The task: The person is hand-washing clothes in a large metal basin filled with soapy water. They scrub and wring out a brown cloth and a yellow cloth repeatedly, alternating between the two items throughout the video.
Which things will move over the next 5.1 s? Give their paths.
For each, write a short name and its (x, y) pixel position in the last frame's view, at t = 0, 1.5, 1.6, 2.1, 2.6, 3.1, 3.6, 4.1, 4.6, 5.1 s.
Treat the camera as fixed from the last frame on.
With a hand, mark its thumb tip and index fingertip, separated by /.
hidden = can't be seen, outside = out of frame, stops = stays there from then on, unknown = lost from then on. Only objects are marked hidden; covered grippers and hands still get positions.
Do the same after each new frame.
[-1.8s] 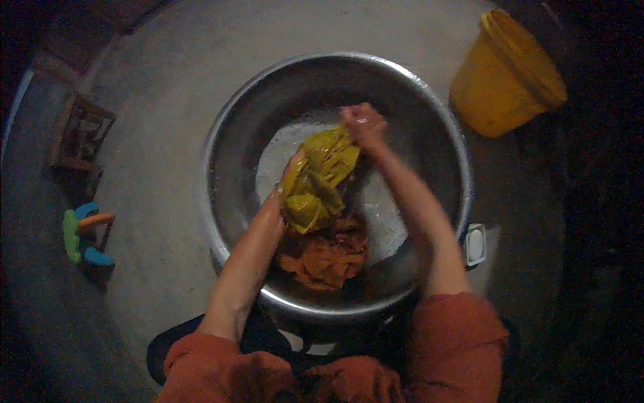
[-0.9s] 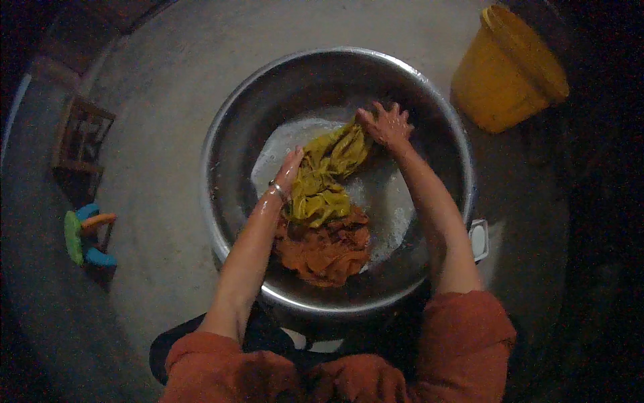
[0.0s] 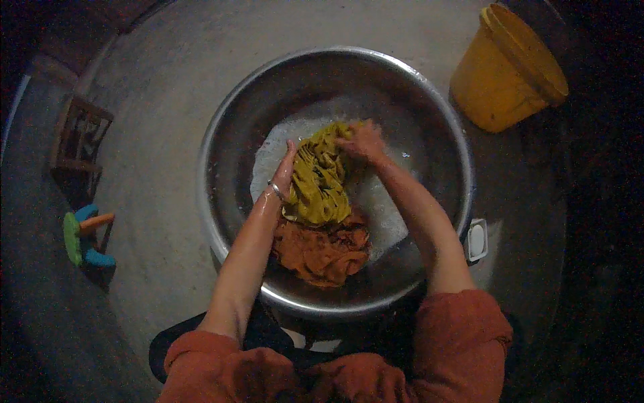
yellow cloth: (322, 175) (311, 168) (319, 164) (316, 159) (286, 158) (316, 159) (300, 167) (291, 157) (313, 157) (286, 195)
left hand: (291, 142)/(299, 148) (287, 170)/(279, 149) (294, 180)/(283, 142) (304, 162)/(300, 152) (279, 128)/(300, 140) (287, 127)/(309, 133) (292, 130)/(316, 137) (274, 128)/(300, 135) (281, 128)/(303, 131) (289, 133)/(309, 138)
right hand: (332, 144)/(342, 127) (371, 95)/(374, 90) (383, 109)/(389, 102) (368, 114)/(377, 108) (272, 177)/(270, 164) (353, 126)/(358, 113) (303, 113)/(312, 116) (265, 177)/(271, 171) (352, 116)/(361, 109) (273, 136)/(282, 136)

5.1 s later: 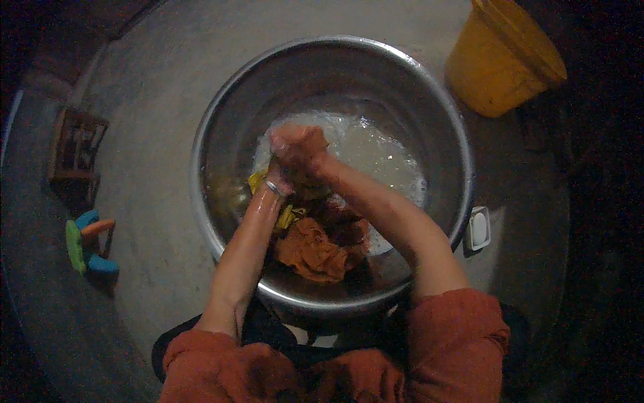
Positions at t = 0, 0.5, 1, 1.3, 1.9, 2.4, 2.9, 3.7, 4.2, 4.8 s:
yellow cloth: (293, 198) (293, 170) (320, 163) (290, 164) (313, 166) (314, 171) (306, 164) (314, 154) (328, 159) (335, 151)
left hand: (294, 138)/(314, 142) (283, 132)/(308, 137) (290, 132)/(316, 135) (284, 137)/(308, 143) (282, 132)/(311, 137) (294, 139)/(317, 141) (291, 131)/(314, 140) (295, 133)/(315, 140) (298, 122)/(322, 128) (319, 120)/(320, 120)
right hand: (279, 142)/(288, 142) (289, 172)/(293, 162) (362, 114)/(368, 104) (286, 181)/(290, 172) (339, 138)/(344, 125) (315, 113)/(316, 114) (281, 186)/(284, 179) (279, 183)/(281, 174) (351, 125)/(363, 111) (348, 95)/(348, 100)

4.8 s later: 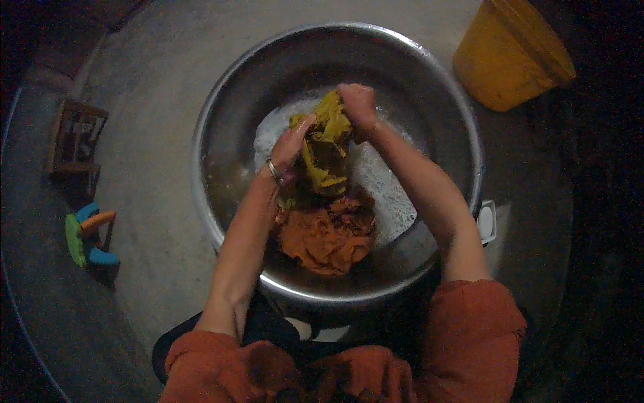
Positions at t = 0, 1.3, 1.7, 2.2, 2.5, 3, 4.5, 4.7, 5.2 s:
yellow cloth: (324, 147) (327, 142) (323, 148) (305, 157) (330, 158) (305, 165) (296, 181) (324, 162) (308, 174)
left hand: (305, 118)/(307, 116) (302, 148)/(299, 130) (304, 142)/(312, 142) (290, 136)/(306, 134) (298, 134)/(317, 137) (291, 133)/(309, 132) (279, 144)/(298, 142) (288, 140)/(305, 141) (282, 142)/(304, 143)
right hand: (334, 89)/(334, 95) (369, 111)/(370, 91) (364, 114)/(380, 106) (285, 149)/(292, 140) (355, 112)/(372, 102) (302, 121)/(311, 112) (282, 142)/(287, 136) (350, 109)/(363, 94) (279, 173)/(280, 162)

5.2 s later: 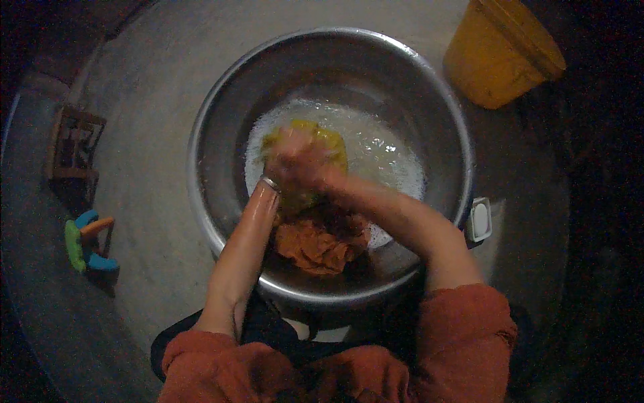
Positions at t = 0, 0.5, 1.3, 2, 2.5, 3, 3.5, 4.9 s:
yellow cloth: (311, 161) (307, 172) (325, 163) (329, 176) (327, 145) (331, 169) (319, 196) (321, 185)
left hand: (286, 131)/(307, 132) (278, 127)/(312, 137) (307, 174)/(298, 160) (315, 176)/(311, 158) (312, 112)/(310, 126) (325, 144)/(320, 140) (316, 160)/(316, 168) (315, 143)/(312, 138)
right hand: (283, 160)/(284, 149) (305, 153)/(309, 142) (327, 122)/(336, 115) (331, 166)/(332, 148) (351, 118)/(353, 123) (336, 144)/(340, 135) (330, 171)/(335, 171) (324, 146)/(331, 140)

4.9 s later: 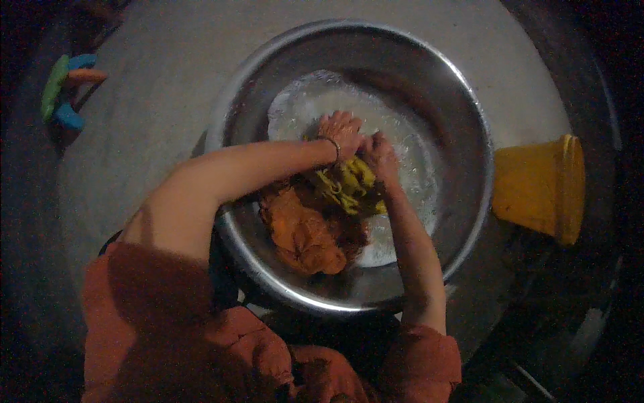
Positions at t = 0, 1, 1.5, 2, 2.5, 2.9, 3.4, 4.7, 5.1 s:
yellow cloth: (349, 183) (342, 193) (330, 192) (320, 187) (328, 208) (345, 206) (347, 199) (377, 195) (337, 220)
brown cloth: (312, 230) (312, 230) (312, 230) (312, 230) (312, 230) (312, 230) (312, 230) (329, 227) (374, 146)
left hand: (357, 143)/(352, 135) (358, 158)/(344, 156) (338, 191)/(337, 182) (345, 195)/(341, 184) (347, 175)/(347, 167) (357, 186)/(349, 169) (354, 163)/(351, 157) (324, 222)/(326, 188) (378, 143)/(408, 104)
right hand: (366, 149)/(370, 144) (371, 163)/(370, 167) (337, 196)/(343, 189) (357, 201)/(363, 192) (357, 165)/(356, 172) (366, 188)/(371, 175) (359, 158)/(362, 162) (408, 194)/(417, 182) (356, 227)/(355, 232)

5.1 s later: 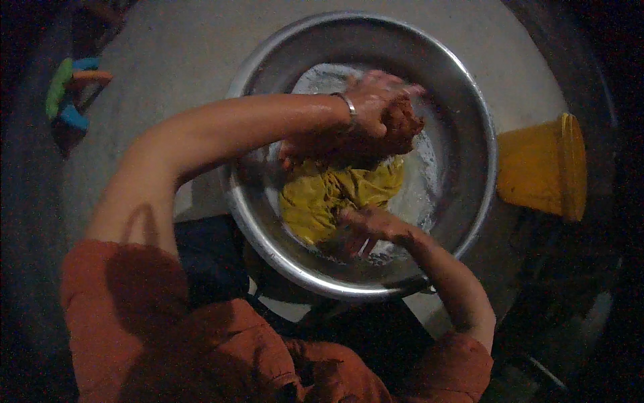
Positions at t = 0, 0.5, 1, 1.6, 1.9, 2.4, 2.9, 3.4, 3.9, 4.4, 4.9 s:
yellow cloth: (333, 195) (337, 216) stops
brown cloth: (375, 130) (385, 137) (391, 159) (355, 186) (355, 177) (370, 175) (367, 167) (355, 209) (385, 154) (351, 182) (368, 154)
left hand: (378, 127)/(407, 89) (362, 115)/(366, 96) (387, 106)/(376, 107) (348, 206)/(348, 192) (358, 132)/(344, 126) (377, 170)/(376, 160) (368, 122)/(356, 112) (354, 204)/(352, 195) (398, 102)/(390, 101) (346, 183)/(349, 166) (366, 106)/(363, 102)
right hand: (356, 208)/(356, 214) (389, 187)/(390, 192) (441, 130)/(428, 135) (349, 202)/(353, 187) (367, 143)/(370, 145) (386, 167)/(386, 159) (380, 124)/(385, 122) (354, 205)/(359, 195) (426, 104)/(405, 115) (357, 178)/(359, 167) (399, 113)/(392, 121)

